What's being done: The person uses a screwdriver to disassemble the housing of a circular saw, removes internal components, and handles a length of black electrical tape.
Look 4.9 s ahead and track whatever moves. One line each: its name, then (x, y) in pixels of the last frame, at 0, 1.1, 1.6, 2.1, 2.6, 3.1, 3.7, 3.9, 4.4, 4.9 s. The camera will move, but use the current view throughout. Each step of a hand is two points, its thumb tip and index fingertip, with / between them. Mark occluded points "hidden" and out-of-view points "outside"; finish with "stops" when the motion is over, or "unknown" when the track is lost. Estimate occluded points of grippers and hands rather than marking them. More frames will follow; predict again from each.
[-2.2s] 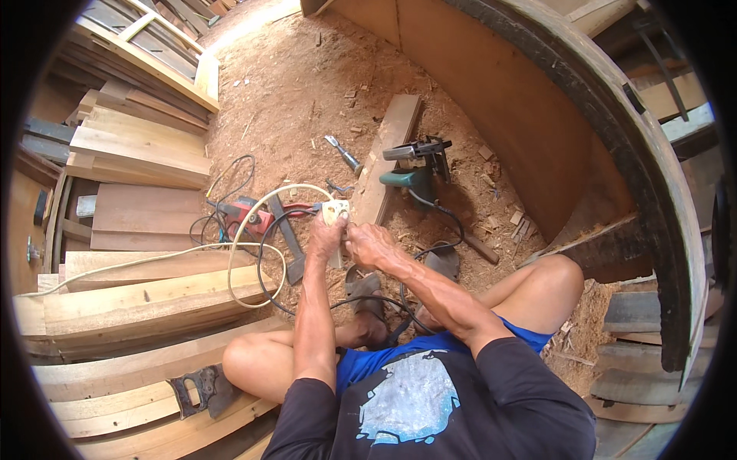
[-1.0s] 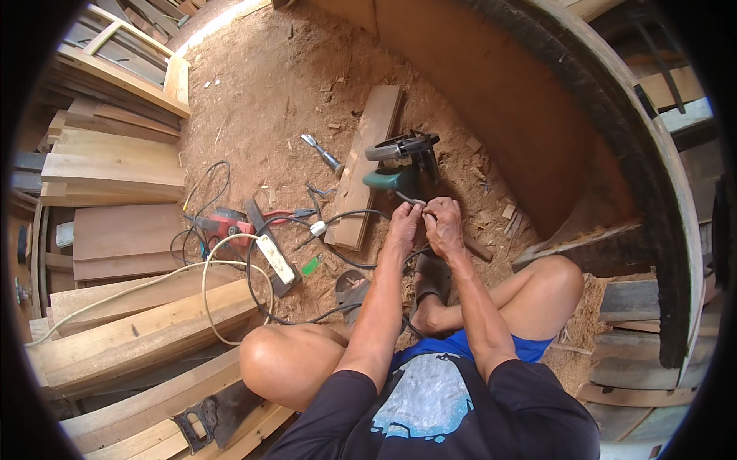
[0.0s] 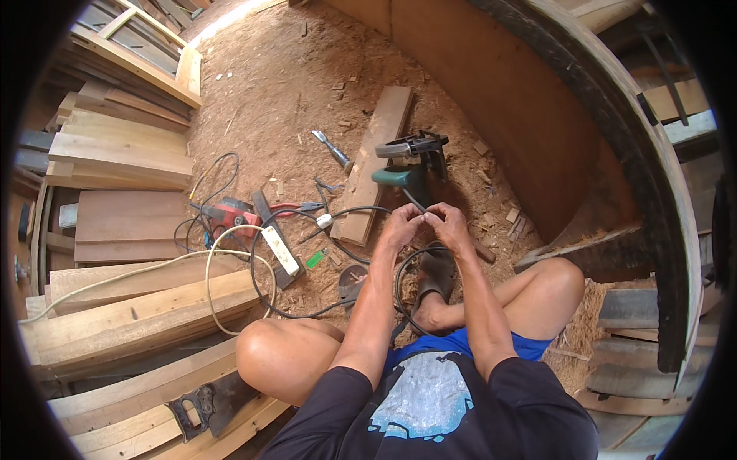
green circular saw: (410, 162) (410, 162) (410, 162) (410, 162) (410, 162) (410, 162) (421, 158) (432, 147) (415, 180) (390, 252)
black power cord: (423, 213) (417, 215) (417, 211) (414, 213) (394, 234) (432, 222) (432, 222) (432, 219) (429, 278) (388, 337)
left hand: (424, 217)/(424, 217) (414, 209)/(411, 207) (416, 208)/(415, 209) (414, 211)/(412, 213) (396, 217)/(396, 220) (375, 185)/(383, 191) (395, 165)/(394, 166) (401, 150)/(399, 154) (315, 144)/(314, 151) (291, 203)/(308, 209)
right hand: (429, 214)/(428, 210) (413, 221)/(413, 217) (421, 213)/(418, 212) (418, 212)/(415, 216) (508, 164)/(503, 175) (462, 210)/(461, 204) (509, 211)/(508, 211) (513, 205)/(510, 203) (486, 186)/(481, 181) (471, 195)/(467, 190)

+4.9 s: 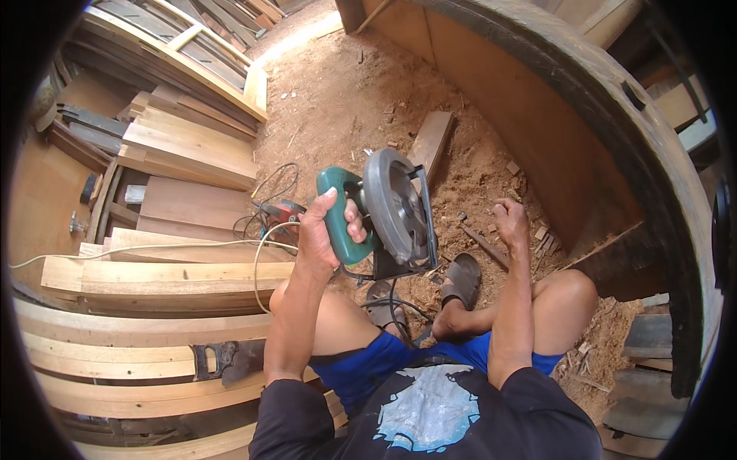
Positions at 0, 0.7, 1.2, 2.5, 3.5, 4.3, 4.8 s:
green circular saw: (378, 213) (343, 165) (272, 201) (340, 183) (343, 184) (323, 209) (329, 207)
black power cord: (386, 301) (377, 237) (344, 255) (380, 262) hidden hidden hidden
left hand: (328, 189)/(341, 196) (294, 162)/(314, 155) (218, 219)/(238, 209) (289, 185)/(309, 176) (265, 200)/(277, 150) (265, 245)/(262, 190) (313, 229)/(277, 186)
right hand: (497, 207)/(495, 204) (454, 239)/(455, 240) (438, 232)/(441, 221) (499, 221)/(501, 223) (451, 218)/(436, 230) (449, 214)/(451, 222) (436, 180)/(462, 188)

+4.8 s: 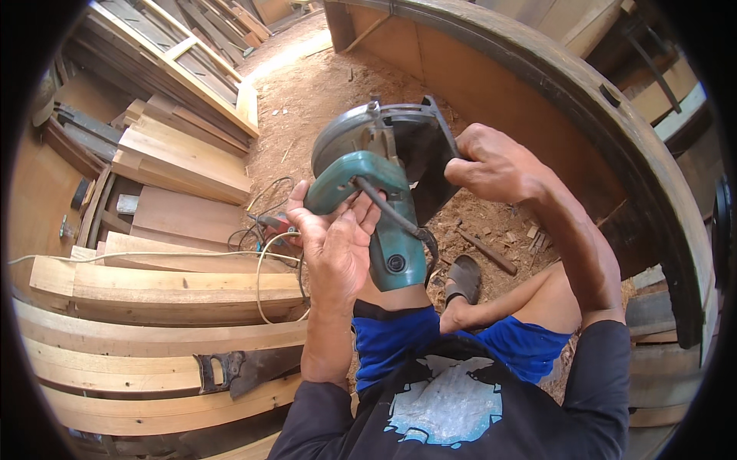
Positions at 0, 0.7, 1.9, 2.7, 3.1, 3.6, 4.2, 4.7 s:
green circular saw: (380, 184) (373, 203) (336, 211) (333, 212) (363, 198) (352, 218) (344, 228) (366, 206)
black power cord: hidden hidden (425, 227) (444, 239) (477, 157) (457, 162) (415, 103) (426, 181)
left hand: (349, 215)/(309, 176) (343, 234)/(336, 205) (309, 208)/(302, 184) (300, 212)/(296, 184) (322, 203)/(308, 175) (320, 220)/(320, 196) (310, 229)/(301, 199) (361, 187)/(361, 198)
right hand: (457, 170)/(477, 177) (428, 174)/(449, 176) (406, 268)/(389, 244) (449, 257)/(435, 263) (478, 153)/(466, 161) (461, 159)/(446, 163) (402, 66)/(394, 72) (433, 153)/(439, 165)

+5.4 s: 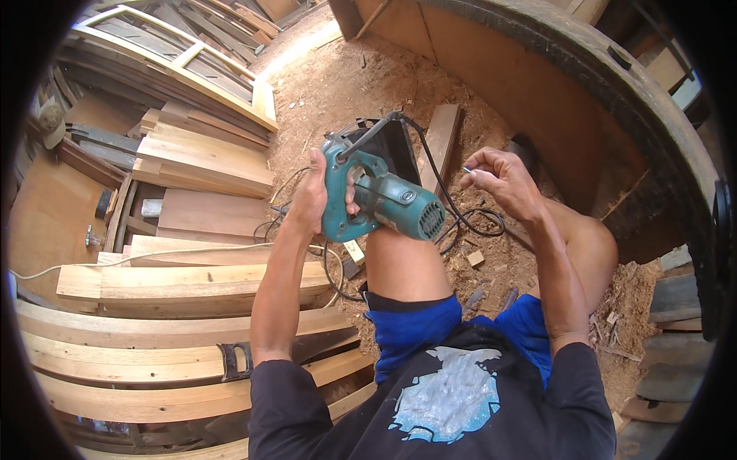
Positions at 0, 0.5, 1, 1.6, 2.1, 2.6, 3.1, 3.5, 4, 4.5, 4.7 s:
green circular saw: (378, 184) (371, 191) (375, 189) (373, 192) (375, 189) (352, 194) (330, 214) (331, 212) (338, 206) (332, 206) (342, 200)
screwdriver with red and clear handle: (510, 298) (510, 298) (510, 298) (510, 298) (510, 298) (510, 298) (510, 298) (510, 298) (511, 301) (489, 267) (492, 225)
left hand: (307, 148)/(350, 176) (300, 158)/(344, 186) (307, 157)/(350, 177) (308, 155)/(349, 184) (310, 155)/(351, 182) (319, 205)/(320, 195) (295, 224)/(296, 215) (298, 224)/(298, 216) (303, 219)/(305, 210) (309, 220)/(308, 211) (322, 212)/(325, 189)
right hand: (473, 174)/(468, 172) (390, 174)/(388, 168) (388, 173)/(384, 166) (382, 176)/(387, 168) (427, 163)/(428, 161) (523, 187)/(529, 193) (481, 261)/(485, 265) (476, 307)/(475, 305) (520, 282)/(522, 281) (493, 258)/(498, 257) (518, 225)/(527, 236)

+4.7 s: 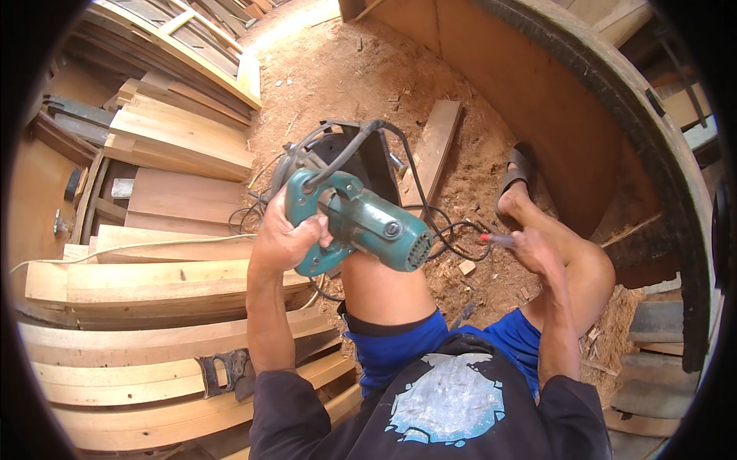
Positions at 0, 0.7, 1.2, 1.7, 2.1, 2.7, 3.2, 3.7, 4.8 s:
green circular saw: (346, 205) (369, 203) (369, 203) (370, 204) (378, 206) (387, 204) (388, 204) (391, 206) (395, 206)
screwdriver with red and clear handle: (495, 239) (483, 235) (451, 229) (445, 227) (453, 227) (464, 221) (459, 219) (452, 211) (462, 215)
left hand: (321, 217)/(326, 190) (339, 216)/(344, 190) (342, 218)/(347, 195) (348, 220)/(354, 195) (352, 221)/(355, 165) (369, 222)/(378, 194) (370, 230)/(375, 171) (363, 235)/(387, 161) (367, 219)/(383, 187)
right hand: (516, 239)/(524, 250) (496, 267)/(496, 228) (483, 262)/(477, 225) (473, 264)/(466, 232) (477, 254)/(491, 232) (504, 233)/(503, 221) (489, 250)/(486, 221) (493, 252)/(475, 226) (494, 259)/(487, 230)

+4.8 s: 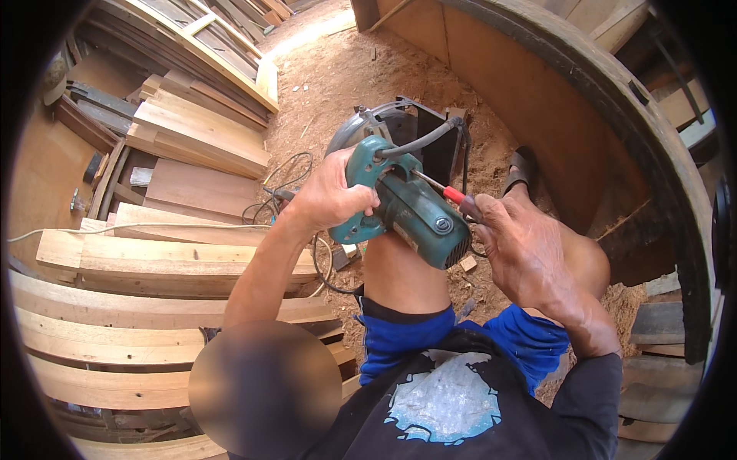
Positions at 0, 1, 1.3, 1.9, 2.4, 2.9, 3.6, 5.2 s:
green circular saw: (397, 184) (385, 191) (389, 191) (387, 185) (388, 186) (369, 188) (388, 186) (392, 189)
screwdriver with red and clear handle: (459, 199) (477, 270) (480, 290) (480, 290) (480, 290) (482, 267) (482, 200) (454, 195)
left hand: (372, 193)/(387, 168) (368, 217)/(366, 148) (321, 128)/(381, 121) (324, 90)/(389, 128) (302, 97)/(362, 127) (296, 127)/(349, 151) (293, 104)/(354, 143) (281, 108)/(360, 136)
right hand: (484, 229)/(476, 201) (438, 248)/(448, 192) (436, 242)/(439, 185) (429, 241)/(425, 183) (486, 248)/(490, 251) (475, 291)/(476, 286) (511, 238)/(507, 196) (485, 227)/(477, 191)

